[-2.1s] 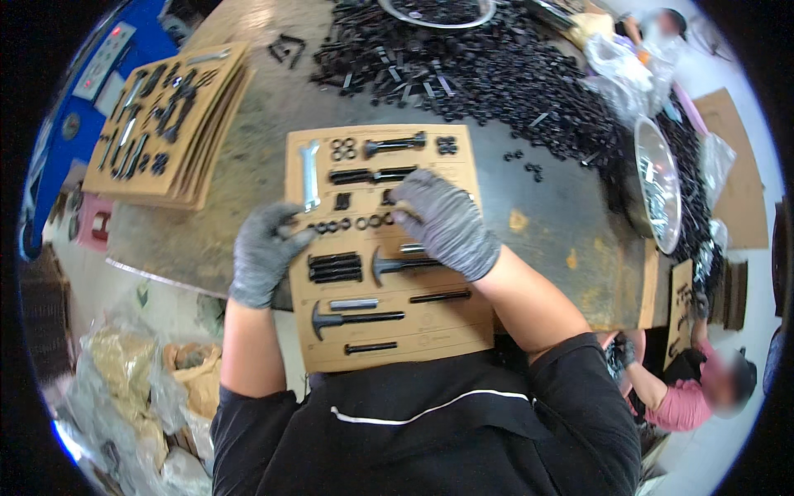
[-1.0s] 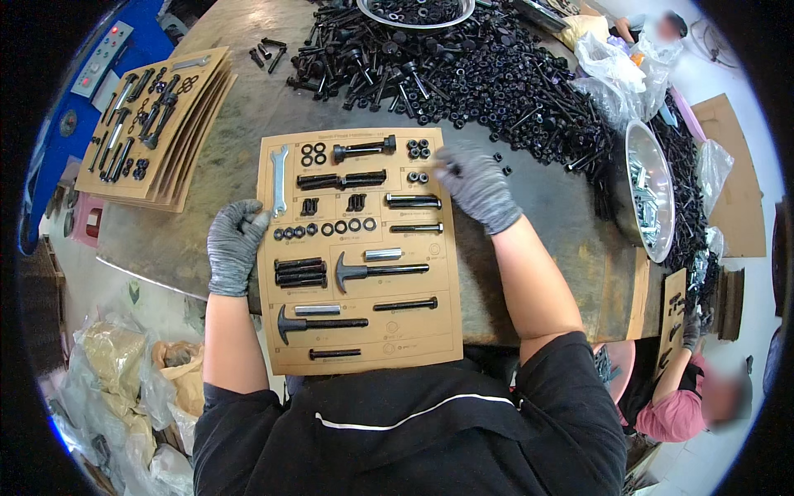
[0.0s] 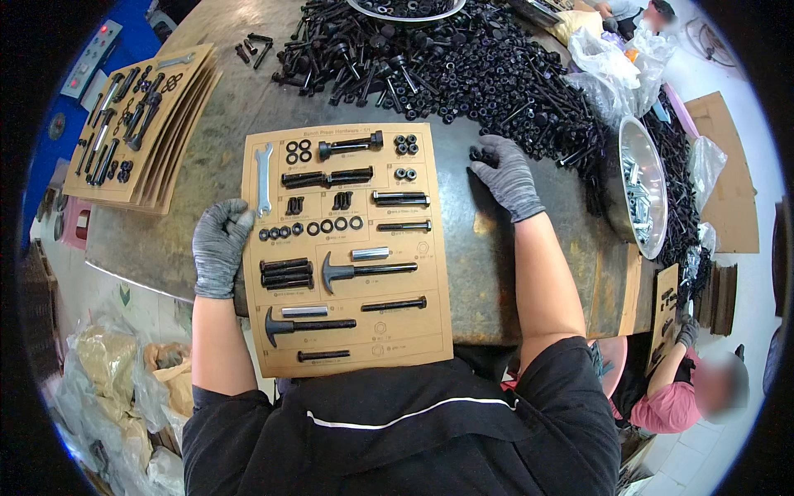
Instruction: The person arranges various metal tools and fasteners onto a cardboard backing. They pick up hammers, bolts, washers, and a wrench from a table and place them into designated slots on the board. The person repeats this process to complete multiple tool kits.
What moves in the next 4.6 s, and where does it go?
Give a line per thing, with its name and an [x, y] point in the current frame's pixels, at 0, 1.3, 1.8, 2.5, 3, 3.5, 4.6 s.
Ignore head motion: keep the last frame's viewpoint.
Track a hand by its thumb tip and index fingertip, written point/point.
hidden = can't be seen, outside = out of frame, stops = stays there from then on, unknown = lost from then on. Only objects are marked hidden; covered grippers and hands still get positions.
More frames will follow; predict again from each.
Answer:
cardboard kit board with full hardware set: [346, 248] [346, 248] [346, 248] [345, 250] [345, 242] [347, 227] [127, 114]
black nut: [475, 154] [423, 243] [423, 243] hidden hidden hidden hidden
two black nuts: [488, 157] [444, 252] [382, 327] hidden hidden hidden hidden
left hand: [249, 217]/[241, 207] [252, 206]/[244, 198] [252, 204]/[245, 195] [268, 275]/[240, 244] [232, 232]/[245, 227] [204, 241]/[228, 220] [59, 214]/[71, 181]
right hand: [475, 160]/[480, 143] [438, 257]/[440, 243] [388, 331]/[389, 318] [423, 293]/[444, 258] [427, 252]/[439, 226] [459, 209]/[467, 180] [197, 7]/[197, 5]

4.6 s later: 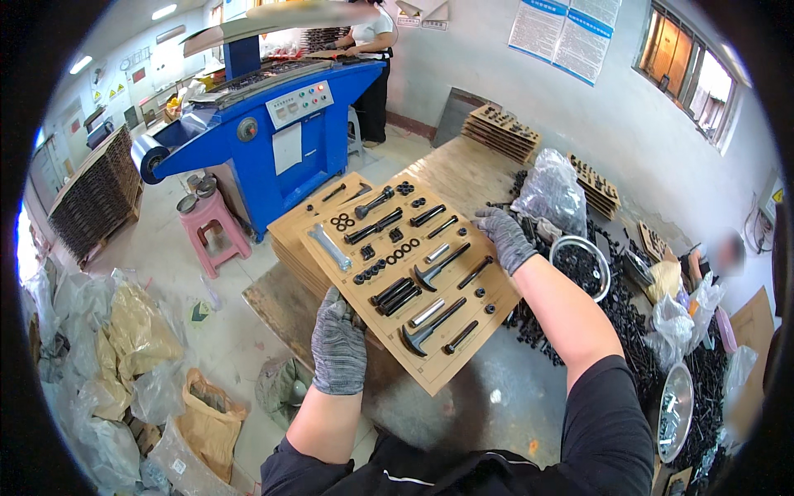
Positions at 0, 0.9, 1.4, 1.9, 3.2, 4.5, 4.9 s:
cardboard kit board with full hardware set: [409, 269] [367, 249] [378, 248] stops
cardboard kit board with partial hardware set: outside outside outside outside outside [523, 446] [515, 429]
left hand: [335, 296]/[348, 277] [292, 279]/[304, 266] [367, 339]/[347, 310] [521, 452]/[534, 432] outside/[547, 486] [479, 493]/[475, 491] [449, 452]/[442, 453]
right hand: [476, 220]/[471, 213] [402, 203]/[404, 197] [534, 386]/[535, 383] [540, 467]/[549, 456] outside outside outside

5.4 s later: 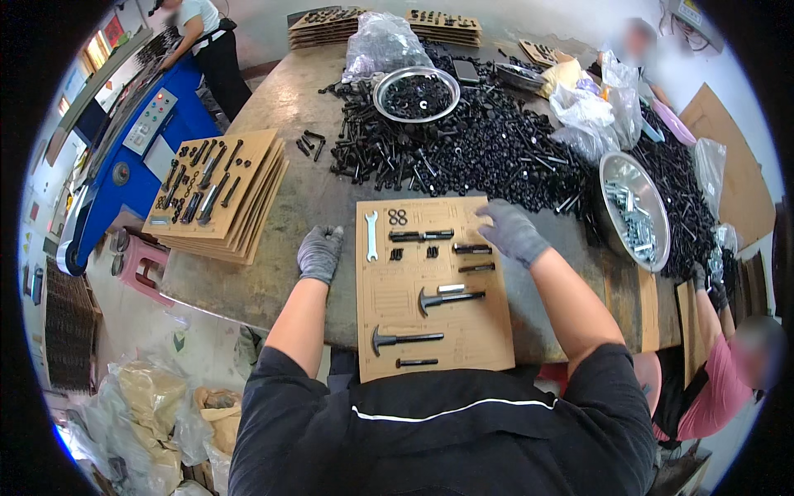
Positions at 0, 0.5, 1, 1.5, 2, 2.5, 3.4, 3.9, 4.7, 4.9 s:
black bolt with round knob: hidden [428, 166] [426, 218] [428, 220] [428, 219] [431, 215] stops
black bolt with round knob: hidden hidden hidden [441, 133] [452, 209] [443, 207] stops
small bunch of black washers: hidden hidden hidden hidden hidden hidden [440, 103] [427, 275] [419, 267] [418, 267]
left hand: [340, 232]/[331, 236] [342, 224]/[333, 228] [343, 224]/[334, 228] [343, 225]/[333, 231] [417, 223]/[415, 207] [417, 223]/[409, 192] [360, 202]/[350, 190] [403, 281]/[405, 261] [410, 292]/[412, 269] [416, 295]/[421, 269]
right hand: [481, 229]/[480, 215] [439, 181]/[441, 179] [445, 209]/[446, 202] [443, 140]/[447, 130] [467, 217]/[463, 206] [460, 206]/[457, 195] [438, 110]/[440, 103] [436, 276]/[438, 274] [434, 294]/[433, 272] [442, 296]/[441, 276]

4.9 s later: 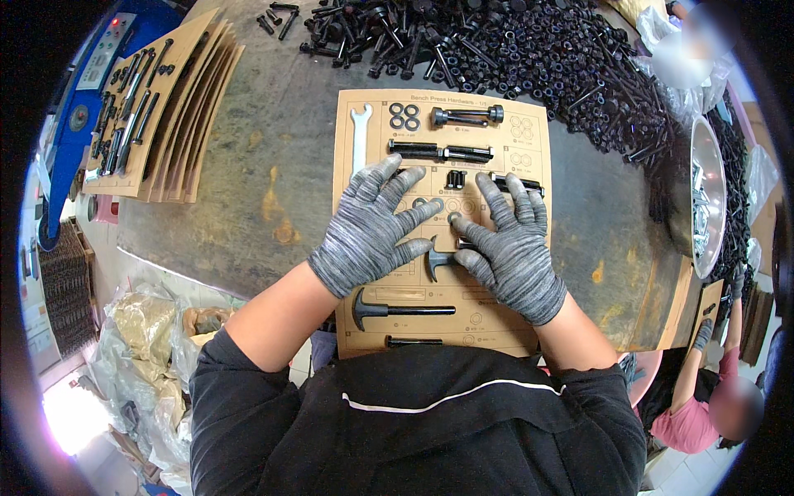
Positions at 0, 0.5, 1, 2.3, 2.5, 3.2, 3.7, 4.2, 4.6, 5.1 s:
small bunch of black washers: [428, 205] [444, 207] stops
black washer: hidden hidden outside [472, 206] stops
bunch of black hex bolts: [277, 20] [277, 20] [277, 20] [277, 20] [277, 20] [270, 16] [291, 1] [292, 9] [306, 147] [297, 167]
left hand: [421, 245]/[433, 207] [421, 248]/[426, 204] [423, 244]/[421, 202] [416, 235]/[414, 201] [360, 153]/[350, 116] [282, 21]/[269, 23] [300, 6]/[289, 12] [302, 18]/[286, 29] [297, 160]/[285, 161] [247, 189]/[252, 189]
right hand: [459, 254]/[461, 220] [502, 166]/[503, 131] outside [487, 208]/[490, 194] [564, 194]/[566, 188] [589, 188]/[588, 188] [586, 188]/[588, 188] [581, 181]/[582, 183] [585, 173]/[585, 173] [511, 144]/[512, 131]

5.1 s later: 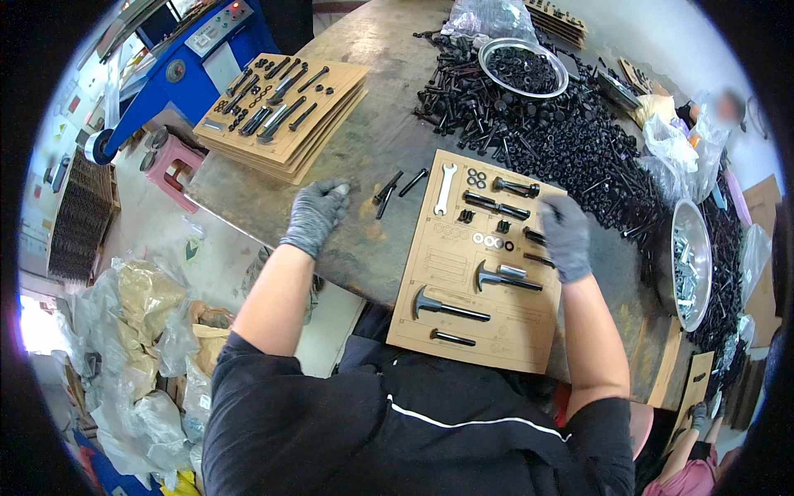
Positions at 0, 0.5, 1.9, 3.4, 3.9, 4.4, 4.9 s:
bunch of black hex bolts: [393, 190] [349, 200] [450, 261] stops
silver metal sleeve: hidden hidden hidden [683, 264] [707, 256] hidden hidden
long black bolt: hidden hidden hidden hidden hidden [635, 243] [539, 318]
left hand: [351, 190]/[350, 194] [348, 216]/[341, 207] [424, 273]/[427, 241] [375, 214]/[370, 198] [371, 217]/[363, 203] [397, 213]/[386, 199] [400, 211]/[392, 198]
right hand: [543, 207]/[544, 200] [429, 172]/[420, 163] [480, 279]/[482, 272] [680, 260]/[684, 260] [686, 256]/[688, 249] [621, 238]/[628, 230] [548, 327]/[550, 320]

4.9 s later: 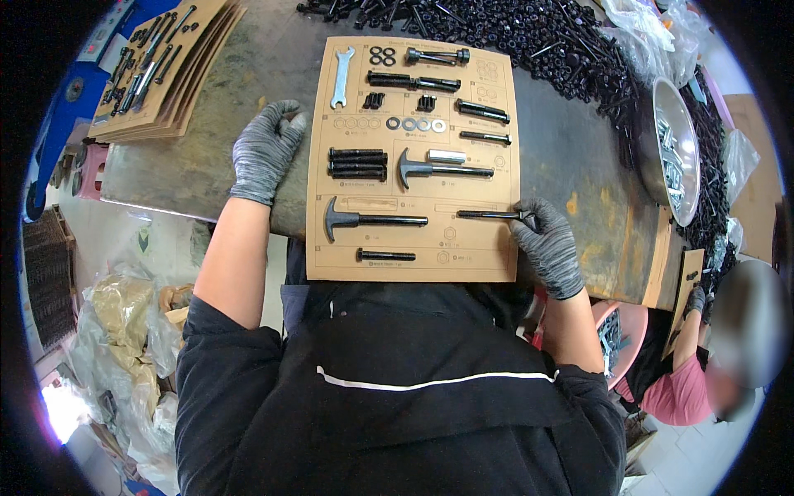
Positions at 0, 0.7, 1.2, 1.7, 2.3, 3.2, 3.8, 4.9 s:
cardboard kit board with partial hardware set: [414, 154] [414, 154] [414, 154] [413, 159] [385, 159] [365, 152] stops
silver metal sleeve: hidden [482, 200] [313, 197] [331, 181] [331, 181] [331, 181] hidden hidden
long black bolt: [491, 215] [446, 203] stops
handful of black nuts: hidden hidden hidden hidden hidden [495, 68] [546, 115] [531, 125]
few black nuts: hidden hidden hidden hidden hidden hidden [503, 98] [490, 114]
left hand: [301, 120]/[291, 109] [303, 122]/[295, 110] [309, 121]/[302, 110] [317, 137]/[300, 106] [271, 129]/[276, 116] [246, 124]/[238, 114] [500, 120]/[496, 95] [497, 123]/[487, 111]
right hand: [513, 221]/[513, 213] [493, 209]/[490, 186] [378, 209]/[368, 191] [473, 166]/[477, 142] [467, 199]/[487, 168] [492, 78]/[495, 58] [540, 116]/[546, 99] [527, 137]/[527, 118]

